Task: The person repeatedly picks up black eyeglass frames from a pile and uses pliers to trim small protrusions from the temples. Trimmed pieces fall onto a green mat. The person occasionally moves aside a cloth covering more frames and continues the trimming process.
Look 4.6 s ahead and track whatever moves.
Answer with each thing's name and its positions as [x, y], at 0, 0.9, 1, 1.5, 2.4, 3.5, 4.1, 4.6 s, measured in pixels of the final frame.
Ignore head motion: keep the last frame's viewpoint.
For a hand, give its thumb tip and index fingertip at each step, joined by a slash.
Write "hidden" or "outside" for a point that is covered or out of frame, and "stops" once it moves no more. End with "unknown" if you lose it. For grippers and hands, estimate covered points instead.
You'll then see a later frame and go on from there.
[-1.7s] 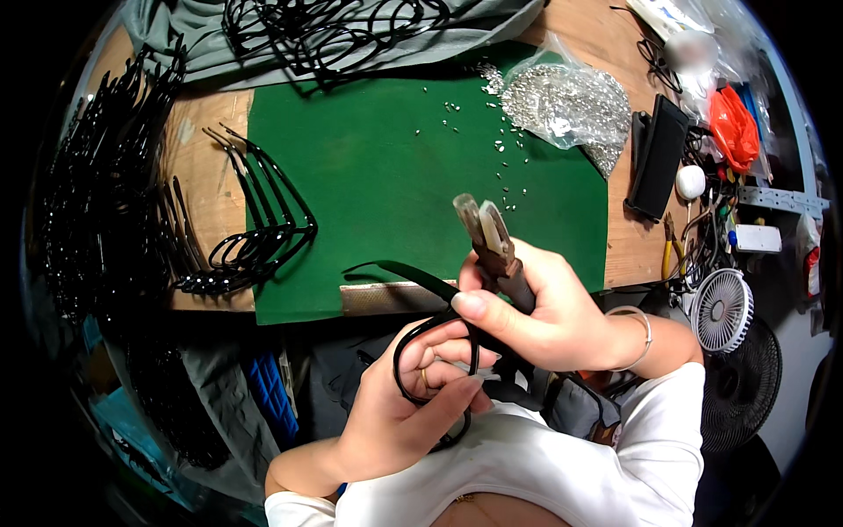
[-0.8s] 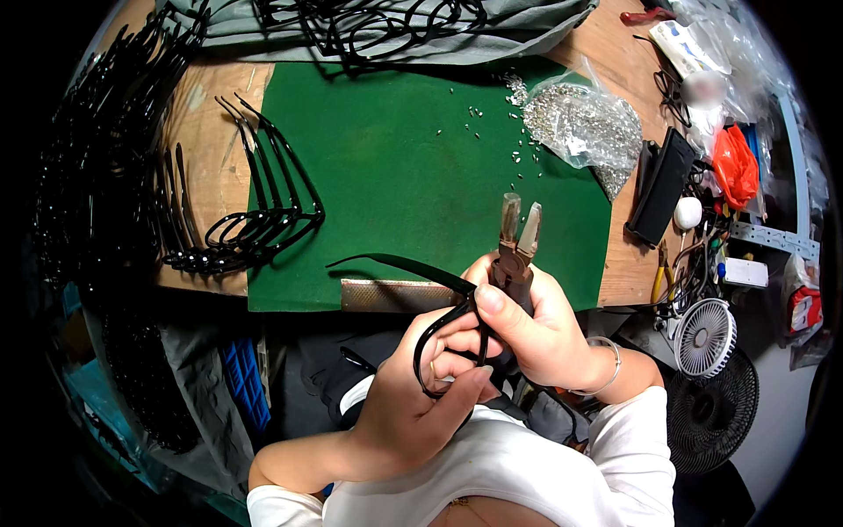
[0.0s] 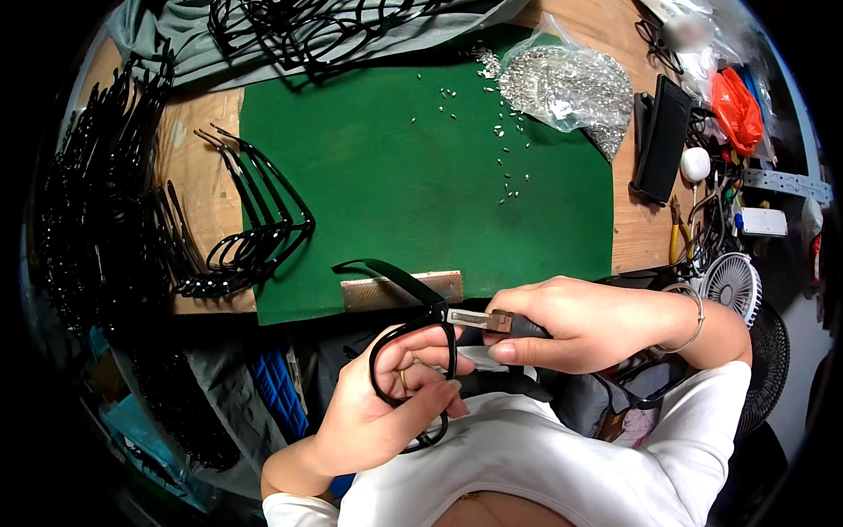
dark-handled pliers: [502, 323] [486, 250] [500, 238] [480, 218] [438, 172] [249, 185] stops
black eyeglass frame: [420, 364] [384, 375] [375, 369] [265, 252] hidden hidden hidden hidden
small stack of black eyeglass frames: [241, 246] [241, 246] [241, 246] [218, 249] [277, 273] [232, 255] hidden hidden
bundle of black eyeglass frames: [105, 217] [105, 217] [105, 217] [105, 217] [105, 217] [105, 217] [96, 231] [80, 246]
left hand: [441, 394]/[446, 321] [414, 402]/[406, 324] [395, 382]/[388, 312] [284, 253]/[239, 213] [317, 291]/[310, 292] [172, 333]/[159, 332] [99, 298]/[117, 303] [67, 277]/[66, 277]
right hand: [498, 355]/[496, 334] [478, 277]/[479, 256] [483, 265]/[485, 248] [475, 250]/[482, 238] [451, 193]/[452, 153] [298, 249]/[259, 211] [56, 168]/[66, 145] [79, 214]/[69, 153]

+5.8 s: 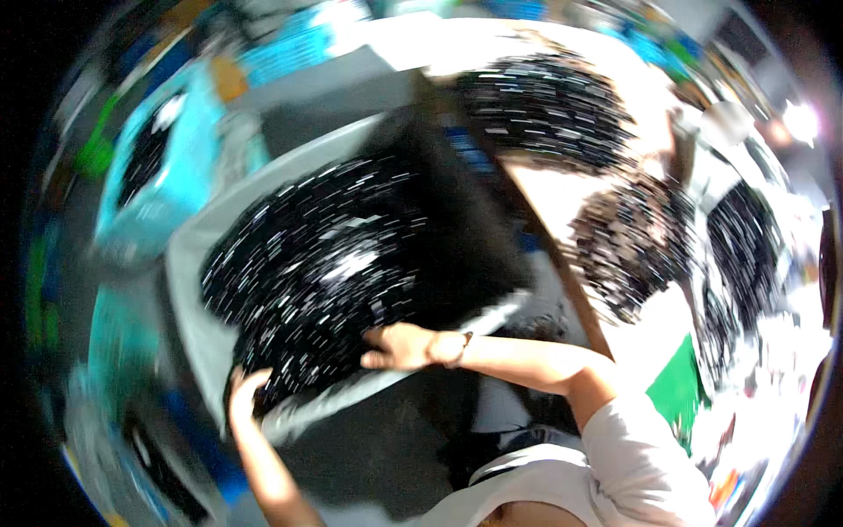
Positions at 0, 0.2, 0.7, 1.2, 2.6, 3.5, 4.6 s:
bundle of black eyeglass frames: [314, 345] [293, 344] [293, 344] [293, 344] hidden hidden hidden
loose bundle of black eyeglass frames: [630, 244] [630, 244] [617, 228] [602, 263] [365, 290] hidden hidden
bundle of black eyeglass frames: [547, 121] [547, 121] [547, 121] [547, 121] [547, 121] [567, 120] [268, 361]
left hand: [264, 375]/[246, 364] [265, 359]/[234, 345] [601, 265]/[538, 240] [553, 317]/[491, 275] [361, 273]/[335, 255] [549, 125]/[510, 104] [227, 375]/[218, 378]
right hand: [367, 359]/[374, 332] [582, 280]/[568, 262] [650, 256]/[652, 219] [603, 326]/[656, 268] [615, 187]/[637, 142] [580, 165]/[598, 131] [299, 368]/[318, 326]

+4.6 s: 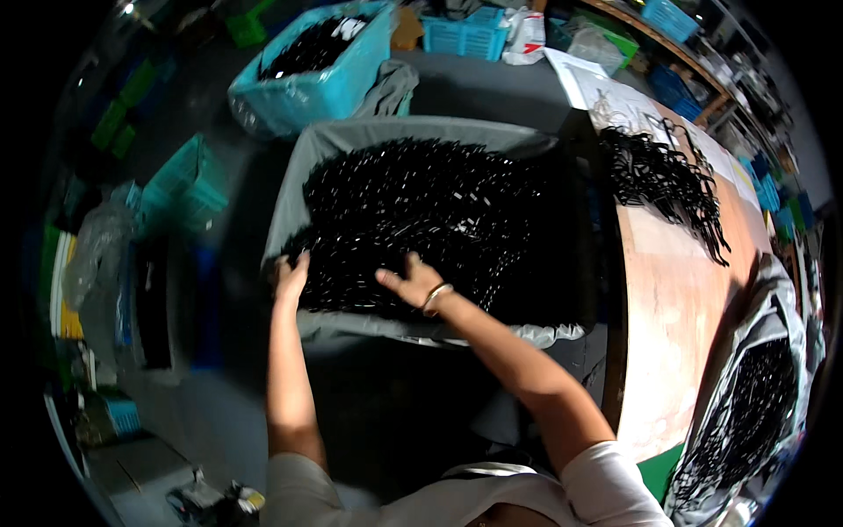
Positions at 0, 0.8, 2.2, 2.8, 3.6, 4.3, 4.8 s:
bundle of black eyeglass frames: [353, 263] [433, 266] [433, 266] hidden hidden hidden hidden
loose bundle of black eyeglass frames: [661, 182] [659, 193] [460, 261] [496, 254] hidden hidden hidden
left hand: [308, 254]/[294, 252] [433, 225]/[406, 196] [447, 261]/[422, 227] [495, 261]/[488, 225] [645, 433]/[659, 402] [638, 438]/[655, 412] [628, 450]/[644, 435]
right hand: [381, 282]/[412, 263] [729, 218]/[719, 239] [482, 277]/[509, 260] [528, 322]/[548, 300] outside outside outside

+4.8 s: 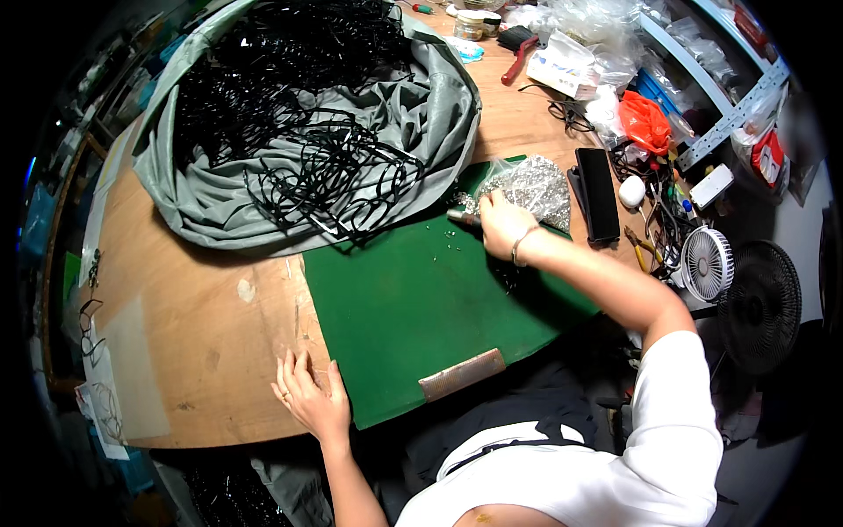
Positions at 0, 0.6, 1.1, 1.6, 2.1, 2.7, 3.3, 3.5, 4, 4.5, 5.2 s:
dark-handled pliers: [472, 220] [446, 204] [495, 291] [516, 266] [496, 284] [523, 309] [511, 303] [505, 310] [515, 373] [517, 337] [493, 296]
black eyeglass frame: hidden hidden [313, 194] [399, 283] [421, 319] [444, 304] [455, 292] [448, 297] [448, 311] [448, 311] [481, 388]
left hand: [328, 366]/[303, 354] [355, 257]/[331, 232] [319, 198]/[331, 180] [343, 295]/[386, 249] [476, 372]/[399, 335] [503, 350]/[443, 321] [508, 357]/[440, 311] [506, 365]/[429, 314] [495, 388]/[423, 326] [494, 379]/[426, 324] [501, 399]/[486, 381]
right hand: [489, 227]/[491, 212] [464, 217]/[464, 202] [514, 299]/[496, 269] [524, 287]/[523, 278] [509, 295]/[505, 285] [506, 337]/[506, 331] [502, 339]/[499, 346] [503, 344]/[496, 353] [522, 397]/[527, 386] [518, 366]/[521, 354] [508, 306]/[505, 295]

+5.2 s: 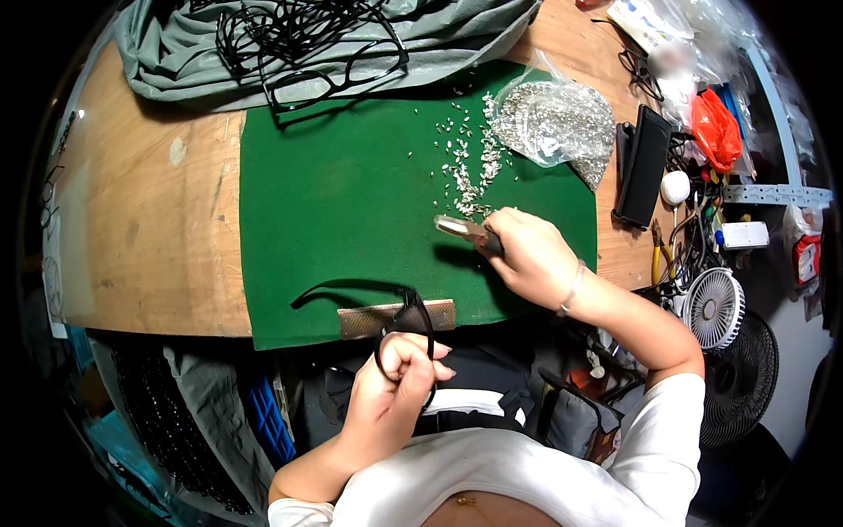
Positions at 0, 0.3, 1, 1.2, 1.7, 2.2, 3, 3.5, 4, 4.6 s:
dark-handled pliers: [477, 235] [504, 279] [498, 310] [489, 348] [481, 337] [480, 262] [484, 228] [521, 292] [506, 272] [503, 354]
black eyeglass frame: [416, 358] [446, 352] [419, 389] [414, 397] [420, 397] [241, 276] [230, 298] stops
black eyeglass frame: [340, 78] [340, 78] [340, 78] [340, 78] [340, 78] [340, 78] [342, 224] [415, 223] [436, 220] [425, 239]
left hand: [438, 379]/[427, 348] [463, 357]/[429, 303] [434, 409]/[429, 338] [431, 416]/[436, 352] [435, 409]/[438, 346] [258, 298]/[250, 267] [302, 318]/[270, 275] [462, 332]/[377, 243] [468, 341]/[391, 232] [452, 371]/[374, 245]
right hand: [491, 254]/[493, 239] [455, 305]/[461, 298] [482, 355]/[479, 347] [477, 386]/[482, 368] [473, 374]/[494, 347] [475, 287]/[482, 272] [492, 248]/[499, 234] [478, 318]/[481, 308] [473, 326]/[478, 326] [494, 389]/[489, 371]

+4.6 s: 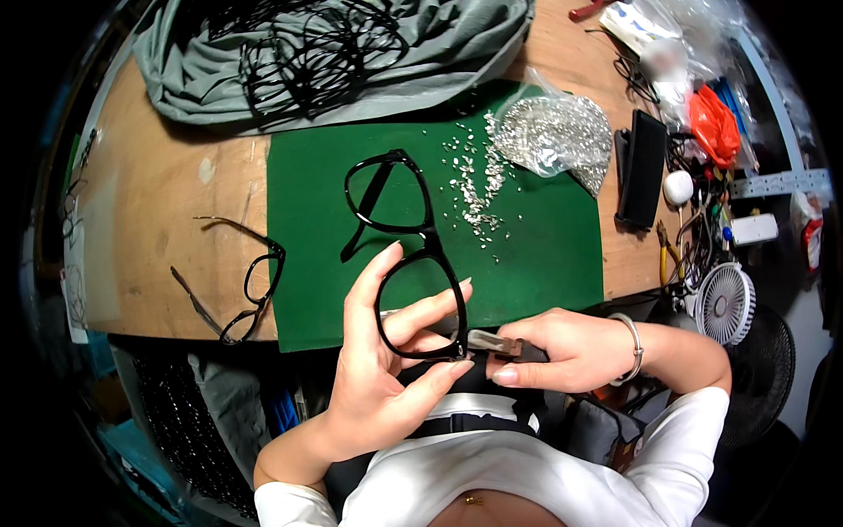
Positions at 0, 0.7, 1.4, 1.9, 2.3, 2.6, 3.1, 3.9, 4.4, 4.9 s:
dark-handled pliers: [508, 348] [505, 309] [497, 242] [510, 274] [491, 257] [502, 213] [529, 219] [524, 248] [495, 254] [505, 257]
black eyeglass frame: [431, 241] [430, 239] [444, 351] [451, 339] [450, 345] [462, 278] [422, 320] [440, 336] [458, 343] [462, 351]
left hand: [458, 359]/[388, 248] [456, 348]/[397, 247] [455, 390]/[439, 338] [464, 350]/[437, 300] [466, 358]/[449, 299] [472, 303]/[456, 251] [431, 333]/[405, 287] [457, 350]/[434, 301] [475, 364]/[457, 307] [482, 379]/[463, 314]
right hand: [499, 379]/[496, 366] [496, 344]/[504, 324] [501, 266]/[510, 252] [465, 290]/[467, 291] [461, 288]/[462, 297] [472, 240]/[468, 246] [527, 238]/[530, 225] [495, 269]/[501, 261] [468, 290]/[471, 299] [480, 296]/[479, 300]

